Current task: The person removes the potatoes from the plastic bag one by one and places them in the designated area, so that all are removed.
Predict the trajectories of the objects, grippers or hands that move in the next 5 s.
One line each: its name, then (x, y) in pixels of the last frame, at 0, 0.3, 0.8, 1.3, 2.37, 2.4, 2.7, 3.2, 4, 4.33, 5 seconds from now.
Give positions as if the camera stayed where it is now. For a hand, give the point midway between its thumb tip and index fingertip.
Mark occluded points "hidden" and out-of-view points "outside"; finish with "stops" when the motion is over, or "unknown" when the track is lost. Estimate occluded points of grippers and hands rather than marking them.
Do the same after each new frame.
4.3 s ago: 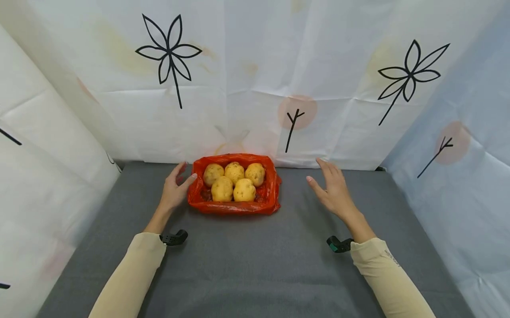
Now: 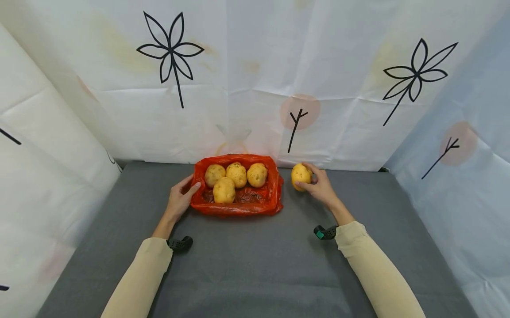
yellow potato: (224, 190) (224, 190) (224, 190) (224, 190) (224, 190) (224, 190) (224, 190) (224, 190) (223, 193) (228, 185) (255, 175)
right hand: (299, 173) (297, 176) (295, 176) (294, 176) (268, 174) (266, 175) (248, 178) (226, 184) (218, 190) (222, 184) (250, 174)

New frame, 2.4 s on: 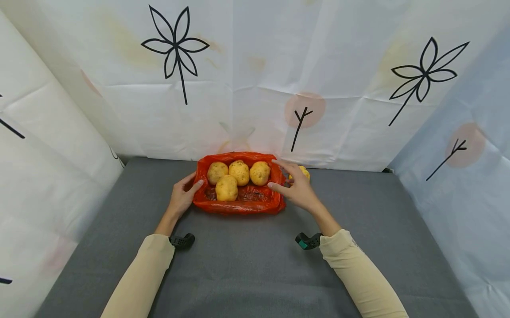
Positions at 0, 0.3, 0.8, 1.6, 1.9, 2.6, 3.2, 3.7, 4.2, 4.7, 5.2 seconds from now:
yellow potato: (226, 188) (226, 188) (226, 188) (226, 190) (231, 183) (258, 173) (288, 172) (317, 171) (323, 178) stops
right hand: (269, 173) (251, 177) (228, 182) (220, 188) (224, 182) (253, 172) (285, 169) (316, 166) (322, 172) (319, 174) (318, 173)

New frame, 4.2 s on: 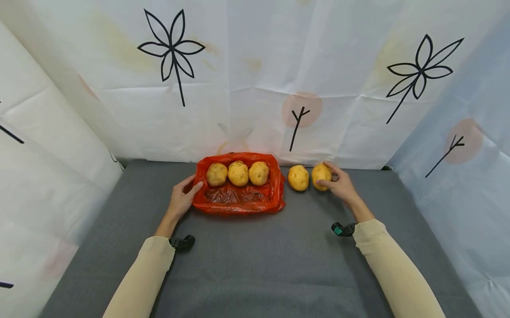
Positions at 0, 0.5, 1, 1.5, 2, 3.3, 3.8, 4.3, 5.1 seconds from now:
right hand: (321, 171) (317, 173) (317, 172) (316, 171) (316, 171) (313, 161) (289, 164) (258, 166) (253, 169)

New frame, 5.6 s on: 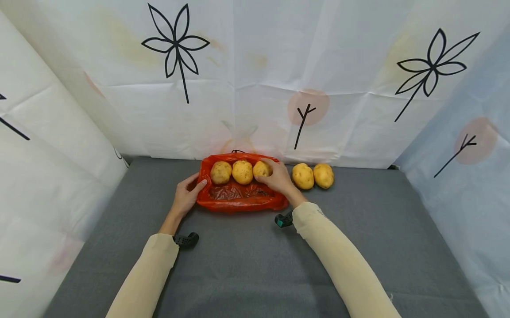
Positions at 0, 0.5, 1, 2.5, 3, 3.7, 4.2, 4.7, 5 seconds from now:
yellow potato: (262, 171) (261, 171) (269, 170) (346, 172) (346, 175) stops
right hand: (257, 168) (257, 168) (265, 169) (347, 168) (346, 172) (342, 174) (342, 174) (343, 172) (343, 167)

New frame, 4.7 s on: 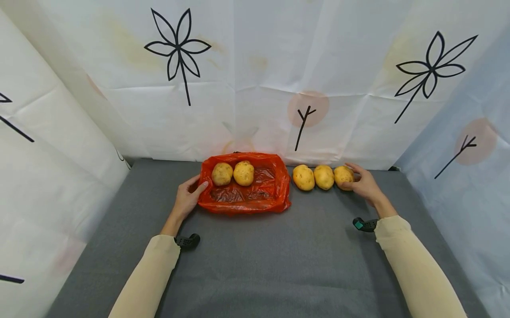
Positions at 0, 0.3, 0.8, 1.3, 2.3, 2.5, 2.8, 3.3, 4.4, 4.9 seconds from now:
yellow potato: (244, 173) (244, 173) (244, 173) (244, 173) (244, 173) (244, 173) (244, 173) (244, 173) (250, 175) (261, 174)
right hand: (344, 173) (344, 169) (328, 163) (302, 163) (256, 163) (250, 163) (243, 166) (238, 168) (245, 172) (259, 172)

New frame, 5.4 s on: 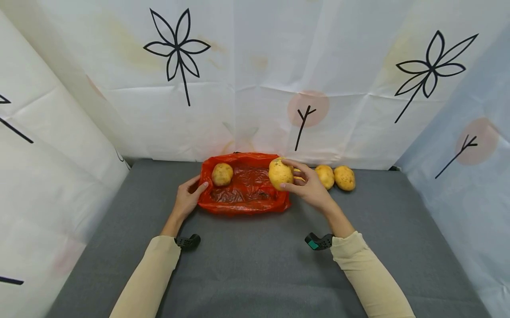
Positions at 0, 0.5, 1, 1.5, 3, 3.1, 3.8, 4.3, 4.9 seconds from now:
yellow potato: (280, 174) (304, 174) (336, 173) (366, 175) (365, 179) stops
right hand: (280, 173) (305, 173) (338, 170) (369, 170) (366, 172) (366, 172) (370, 169) (359, 172) (326, 169)

